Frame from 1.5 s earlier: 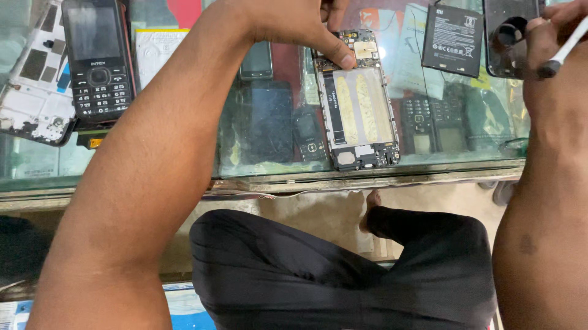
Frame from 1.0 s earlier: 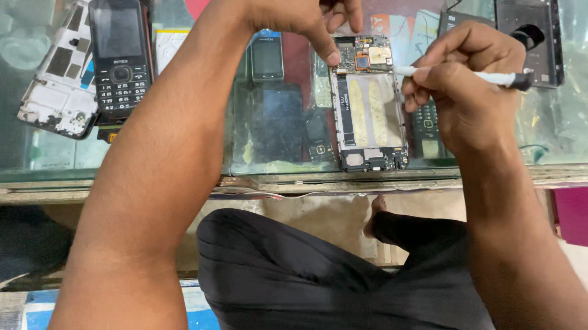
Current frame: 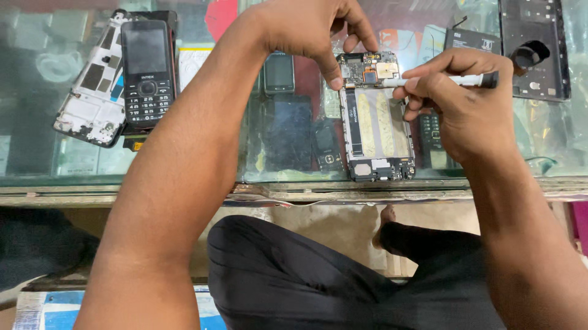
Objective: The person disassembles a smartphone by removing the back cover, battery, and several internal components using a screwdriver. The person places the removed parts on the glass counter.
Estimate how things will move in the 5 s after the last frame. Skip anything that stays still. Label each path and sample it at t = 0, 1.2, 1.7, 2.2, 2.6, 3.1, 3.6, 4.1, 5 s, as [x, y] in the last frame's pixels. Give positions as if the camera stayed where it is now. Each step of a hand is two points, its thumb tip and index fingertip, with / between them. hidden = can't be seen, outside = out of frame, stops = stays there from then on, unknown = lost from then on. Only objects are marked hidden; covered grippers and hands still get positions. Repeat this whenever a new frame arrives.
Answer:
white precision screwdriver with black cap: [426, 82] [429, 79] [428, 77] [434, 71] [411, 78] [387, 83] [400, 80] [430, 81] [498, 60]
right hand: [416, 75]/[407, 77] [420, 74]/[411, 78] [419, 76]/[412, 76] [404, 80]/[406, 74] [373, 100]/[391, 83] [365, 106]/[380, 88] [384, 105]/[391, 98] [389, 107]/[423, 99] [457, 76]/[485, 61]

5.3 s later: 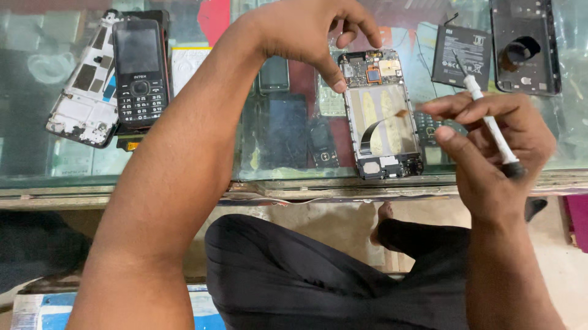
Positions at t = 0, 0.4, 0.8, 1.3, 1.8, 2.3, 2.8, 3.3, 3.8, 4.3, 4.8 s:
white precision screwdriver with black cap: [484, 112] [472, 116] [457, 130] [431, 139] [445, 147] [459, 147] [479, 156] [484, 160] [492, 162] [498, 158] [504, 151]
smartphone chassis with circuit board: [379, 115] [379, 115] [379, 115] [377, 116] [376, 116] [380, 108] [390, 108] [396, 102] [399, 101] [407, 94] [418, 88]
left hand: [331, 93]/[375, 47] [329, 51]/[337, 33] [370, 168]/[356, 141] [359, 146]/[349, 140] [377, 196]/[362, 129] [367, 161]/[339, 134] [359, 154]/[353, 146] [365, 154]/[360, 146] [365, 152]/[361, 143] [363, 153]/[361, 142] [360, 171]/[344, 171]
right hand: [442, 127]/[466, 120] [437, 146]/[456, 115] [424, 162]/[442, 124] [379, 187]/[422, 140] [392, 169]/[435, 154] [404, 164]/[447, 157] [419, 174]/[464, 161] [423, 177]/[466, 166] [427, 175]/[474, 167] [437, 170]/[478, 159] [441, 155]/[484, 151]

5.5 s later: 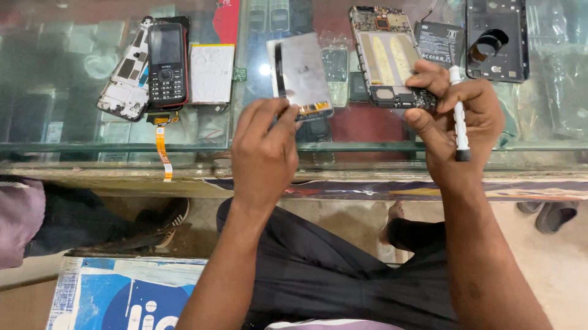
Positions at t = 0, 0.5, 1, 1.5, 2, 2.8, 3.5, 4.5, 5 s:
white precision screwdriver with black cap: [458, 103] [422, 123] [405, 118] [407, 116] [406, 121] [404, 122] stops
smartphone chassis with circuit board: [390, 58] [360, 91] [355, 71] [351, 36] [354, 53] [346, 58] [337, 63] [341, 62] [335, 64]
phone display panel with flex cable: [300, 78] [276, 43] [276, 31] stops
left hand: [290, 125]/[293, 109] [275, 88]/[272, 77] [301, 59]/[304, 43] [351, 25]/[361, 19] [342, 44]/[350, 37] [345, 41]/[352, 34] [342, 51]/[354, 39] stops
right hand: [407, 110]/[443, 104] [377, 144]/[409, 140] [375, 140]/[397, 130] [378, 134]/[394, 127] [380, 138]/[392, 129] [374, 141]/[374, 112] [371, 148]/[388, 135] [371, 144]/[377, 122] [370, 145]/[380, 129]

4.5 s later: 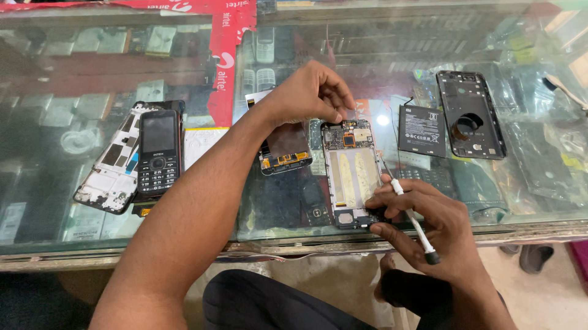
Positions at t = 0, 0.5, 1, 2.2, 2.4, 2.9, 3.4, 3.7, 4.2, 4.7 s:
white precision screwdriver with black cap: [408, 209] [408, 210] [417, 209] [433, 203] [430, 202] [425, 198] [457, 197] [487, 195] [491, 192] [470, 169]
right hand: [376, 224]/[381, 205] [375, 225]/[385, 211] [386, 224]/[394, 214] [402, 212]/[402, 183] [389, 226]/[401, 181] [388, 221]/[401, 177] [438, 188]/[432, 175] [488, 190]/[455, 177] [488, 189]/[447, 194] [467, 171]/[450, 174]

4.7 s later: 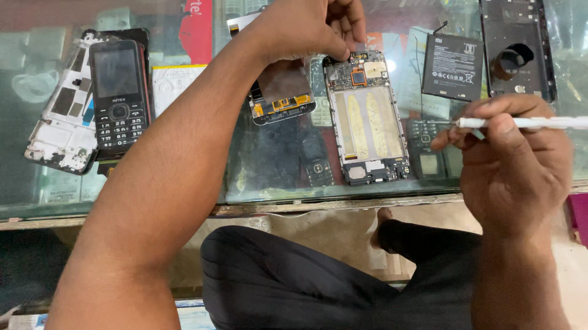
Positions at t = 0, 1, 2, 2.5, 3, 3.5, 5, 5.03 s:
white precision screwdriver with black cap: [514, 123] [486, 121] [476, 133] [476, 130] [474, 145] [476, 144] [476, 136] [475, 135]
left hand: [346, 59]/[356, 41] [345, 55]/[359, 42] [348, 96]/[381, 45] [348, 97]/[381, 46] [350, 96]/[381, 48] [347, 94]/[381, 46] stops
right hand: [510, 125]/[486, 129] [454, 133]/[555, 66] [434, 151]/[537, 89] [437, 154]/[542, 86] [448, 158]/[519, 90] [452, 149]/[518, 93] [453, 146]/[544, 85] [448, 148]/[544, 84]

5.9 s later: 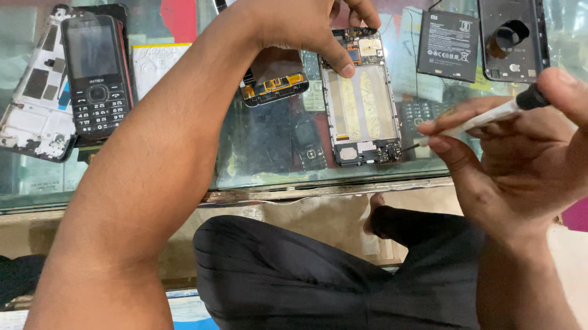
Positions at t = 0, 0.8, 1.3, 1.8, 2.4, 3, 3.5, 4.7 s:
white precision screwdriver with black cap: [473, 122] [484, 119] [484, 114] [517, 102] outside outside [574, 115] [477, 110]
left hand: [341, 79]/[373, 27] [342, 78]/[373, 27] [342, 78]/[372, 25] [341, 78]/[371, 25] [331, 69]/[297, 60] [332, 72]/[317, 58] [335, 77]/[325, 64] [347, 76]/[320, 64]
right hand: [434, 136]/[529, 80] [447, 130]/[550, 56] [449, 137]/[557, 88] [499, 114]/[500, 107] outside outside outside [430, 142]/[437, 143]

